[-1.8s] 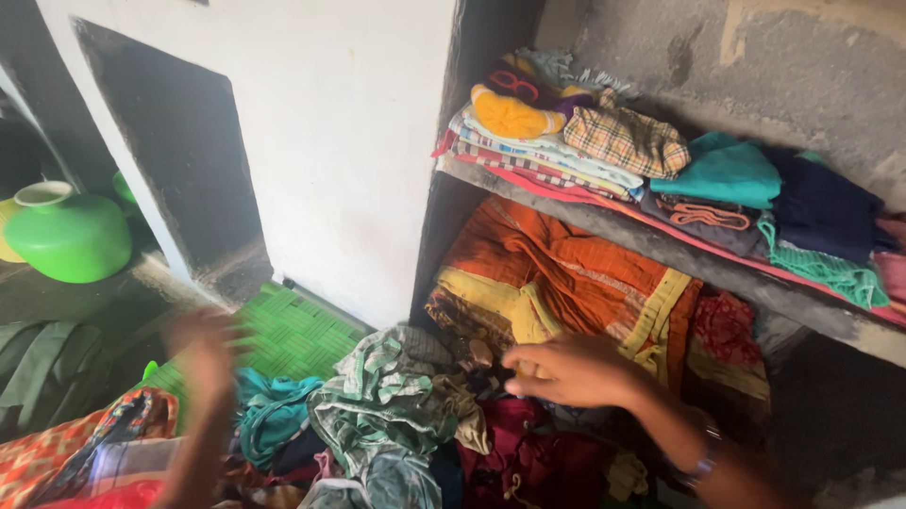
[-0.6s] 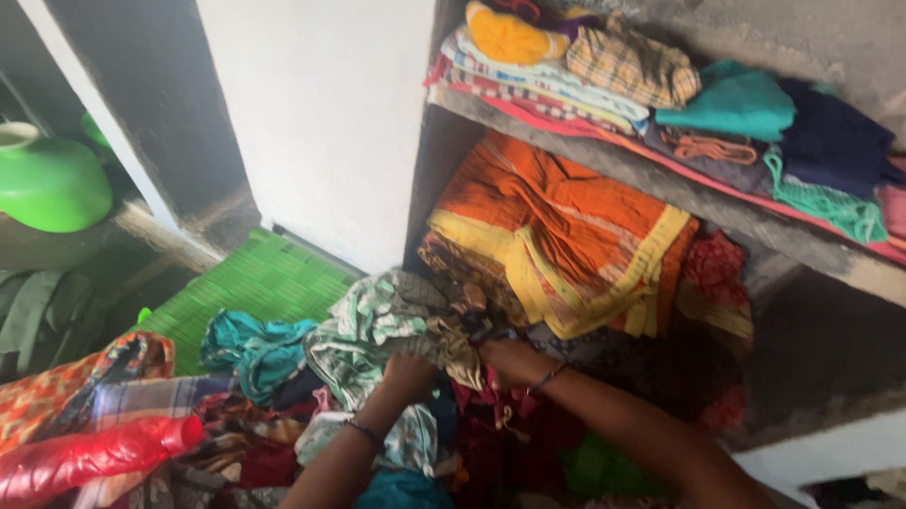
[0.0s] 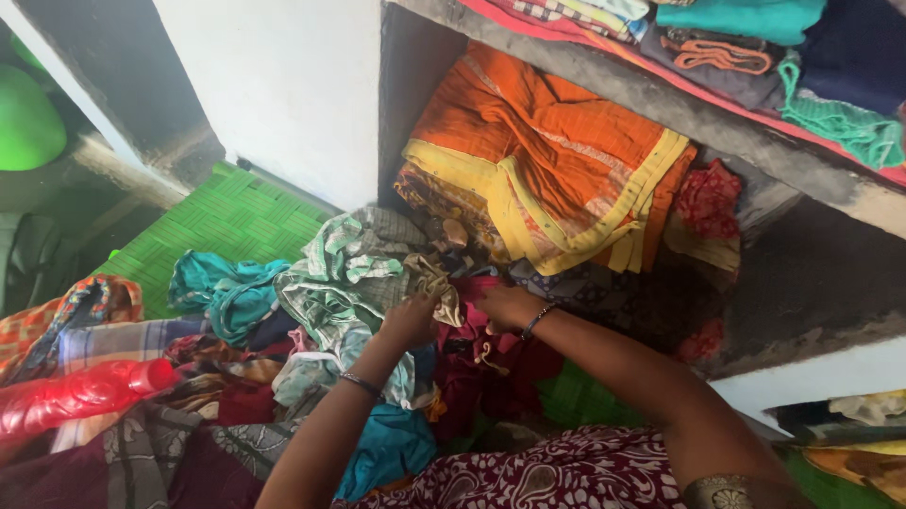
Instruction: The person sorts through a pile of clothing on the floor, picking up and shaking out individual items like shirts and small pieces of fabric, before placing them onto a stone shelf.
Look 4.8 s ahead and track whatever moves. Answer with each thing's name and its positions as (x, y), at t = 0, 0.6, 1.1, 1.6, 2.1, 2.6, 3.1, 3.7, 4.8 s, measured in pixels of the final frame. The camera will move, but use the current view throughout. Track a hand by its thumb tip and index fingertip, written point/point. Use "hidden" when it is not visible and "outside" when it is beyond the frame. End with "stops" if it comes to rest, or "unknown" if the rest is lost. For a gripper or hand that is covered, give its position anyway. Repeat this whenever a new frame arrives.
small beige cloth: (433, 290) (438, 281) (465, 243) (495, 247) (497, 219) (486, 222) (499, 231) (519, 206) (657, 165)
left hand: (434, 322)/(437, 302) (452, 315)/(449, 288) (455, 250)/(456, 240) (468, 227)/(464, 232) (425, 198)/(424, 184) (442, 192)/(421, 181) (444, 183)/(415, 163) (541, 251)/(501, 176) (539, 227)/(529, 177)
right hand: (493, 332)/(480, 309) (496, 338)/(480, 313) (473, 252)/(467, 215) (504, 193)/(499, 185) (526, 186)/(513, 187) (511, 210)/(504, 180) (505, 188)/(519, 179) (522, 210)/(516, 177) (691, 121)/(677, 96)

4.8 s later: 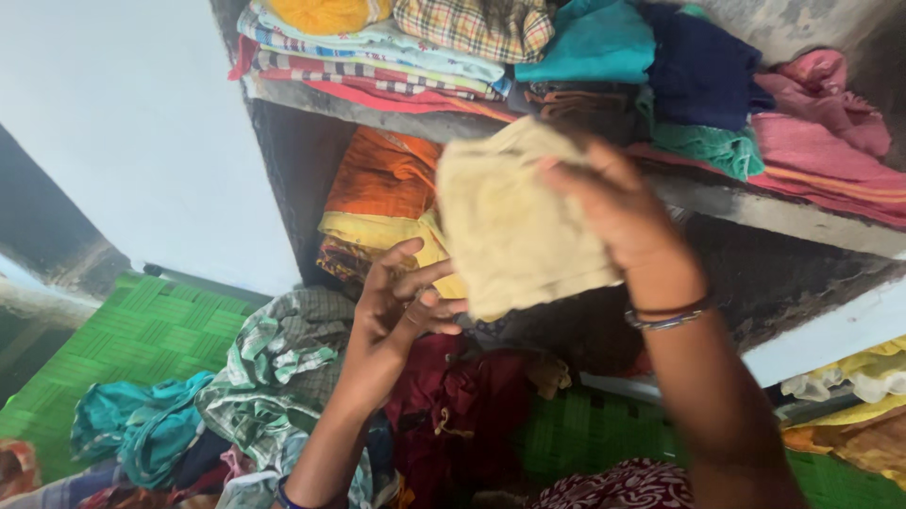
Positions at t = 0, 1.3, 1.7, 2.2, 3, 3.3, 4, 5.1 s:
small beige cloth: (521, 219) (721, 86) (696, 83) stops
crimson printed T-shirt: (446, 410) (446, 410) (446, 410) (446, 410) (414, 377) (409, 375) (346, 368) (363, 379)
left hand: (430, 296)/(417, 245) (410, 268)/(403, 229) (412, 274)/(390, 240) (398, 336)/(381, 322) (397, 338)/(393, 320) (391, 339)/(388, 320) (379, 315)/(363, 294) (340, 306)/(334, 297)
right hand: (548, 169)/(533, 145) (644, 144)/(655, 86) (446, 218)/(435, 202) (431, 339)/(427, 319) (434, 350)/(430, 335) (435, 340)/(428, 336) (388, 284)/(385, 277) (456, 196)/(462, 183)

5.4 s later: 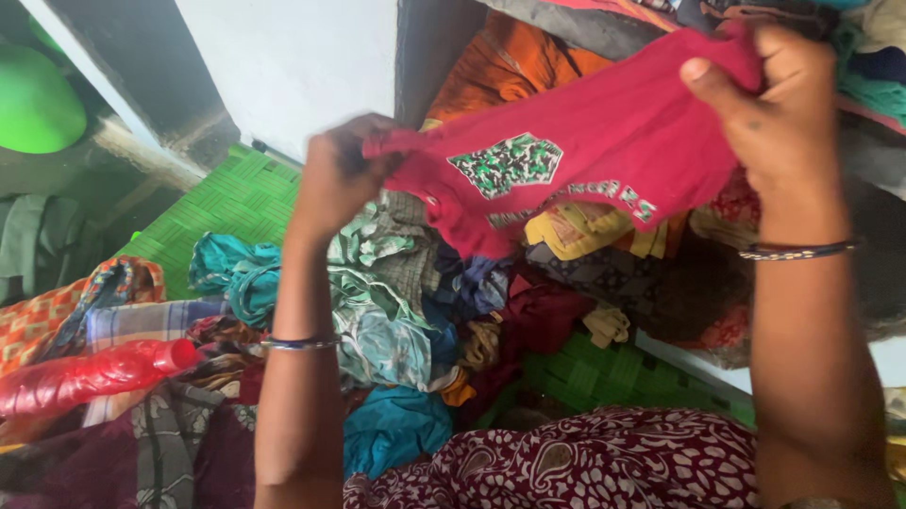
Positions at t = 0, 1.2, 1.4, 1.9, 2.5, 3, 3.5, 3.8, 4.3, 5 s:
crimson printed T-shirt: (566, 156) (433, 255) (453, 286) (445, 271) (443, 283) (449, 286) (442, 283) (440, 285) (455, 272) (447, 273)
left hand: (402, 158)/(406, 140) (393, 337)/(384, 334) (386, 340)/(393, 333) (403, 244)/(403, 237) (397, 267)/(367, 244) (395, 302)/(383, 267) (392, 269)/(383, 253) (376, 250)/(368, 237) (362, 239)/(355, 228) (371, 232)/(366, 228)
right hand: (683, 67)/(696, 61) (566, 264)/(559, 259) (565, 286)/(548, 285) (524, 242)/(530, 236) (518, 243)/(520, 242) (524, 275)/(526, 274) (504, 247)/(506, 243) (499, 257)/(499, 251) (543, 229)/(551, 236) (520, 255)/(522, 240)

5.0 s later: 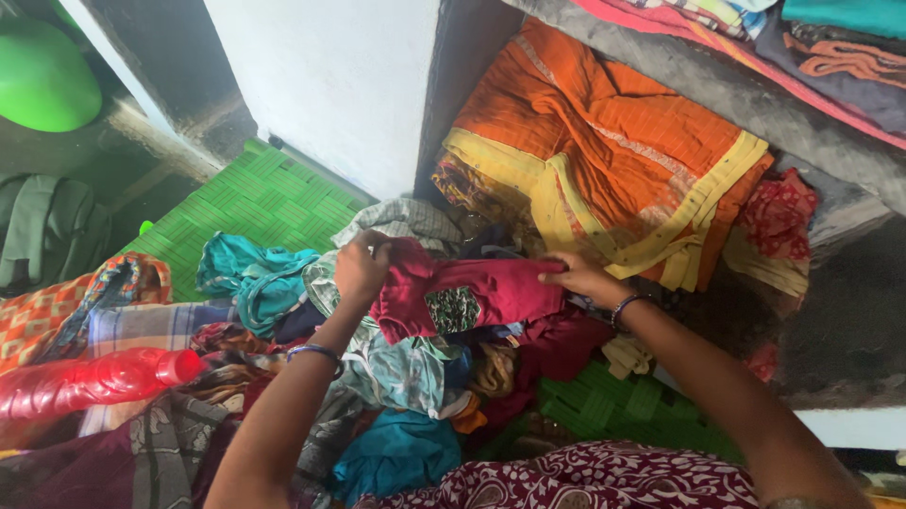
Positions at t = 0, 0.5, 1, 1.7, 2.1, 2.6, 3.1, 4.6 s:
crimson printed T-shirt: (464, 294) (456, 199) (471, 289) (462, 294) (463, 292) (463, 291) (470, 288) (446, 304)
left hand: (388, 245)/(383, 240) (339, 179)/(336, 179) (405, 281)/(406, 271) (398, 268)/(385, 249) (402, 270)/(404, 249) (436, 315)/(430, 276) (434, 345)/(432, 286) (371, 253)/(372, 255)
right hand: (540, 278)/(541, 261) (574, 213)/(575, 203) (571, 294)/(554, 294) (529, 293)/(534, 271) (523, 296)/(532, 273) (527, 283)/(534, 264) (544, 284)/(540, 258) (538, 279)/(542, 268)

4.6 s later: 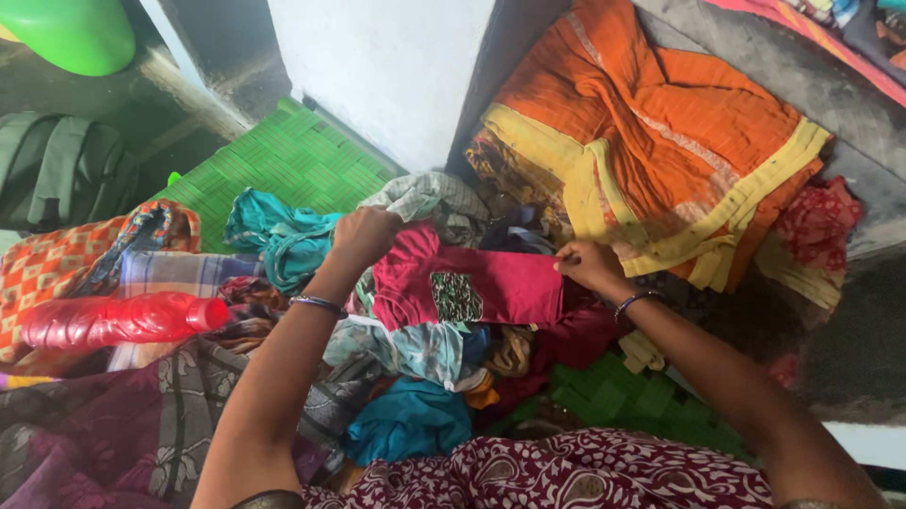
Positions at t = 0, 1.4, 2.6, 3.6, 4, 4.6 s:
crimson printed T-shirt: (464, 286) (474, 271) (444, 253) (423, 277) (446, 266) (485, 301)
left hand: (396, 227)/(396, 229) (424, 312)/(425, 304) (396, 225)/(405, 244) (390, 262)/(367, 252) (423, 249)/(424, 241) (491, 281)/(495, 245)
right hand: (558, 269)/(564, 259) (576, 264)/(573, 258) (432, 290)/(428, 282) (452, 274)/(462, 243) (474, 259)/(490, 230) (519, 298)/(495, 240)

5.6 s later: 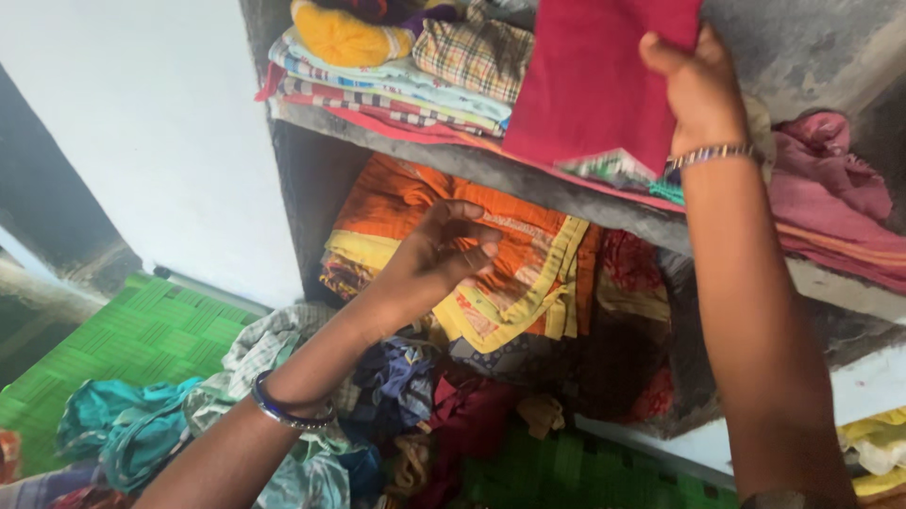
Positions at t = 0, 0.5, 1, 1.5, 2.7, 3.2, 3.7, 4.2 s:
crimson printed T-shirt: (597, 82) (613, 68) (600, 77) (595, 59) hidden hidden hidden hidden
blue-violet garment: (394, 382) (394, 382) (394, 382) (394, 382) (395, 359) (368, 344) (363, 368) (328, 400)
left hand: (486, 251)/(479, 214) (486, 244)/(479, 215) (481, 202)/(473, 168) (389, 227)/(387, 211) (371, 359)/(364, 342) (357, 311)/(352, 307) (381, 345)/(372, 319) (381, 340)/(357, 287)
right hand: (648, 44)/(653, 15) (665, 0)/(666, 2) (556, 106)/(563, 78) (548, 104)/(568, 61) (428, 367)/(422, 360) (379, 295)/(369, 263) (378, 340)/(377, 318) (406, 312)/(403, 290)

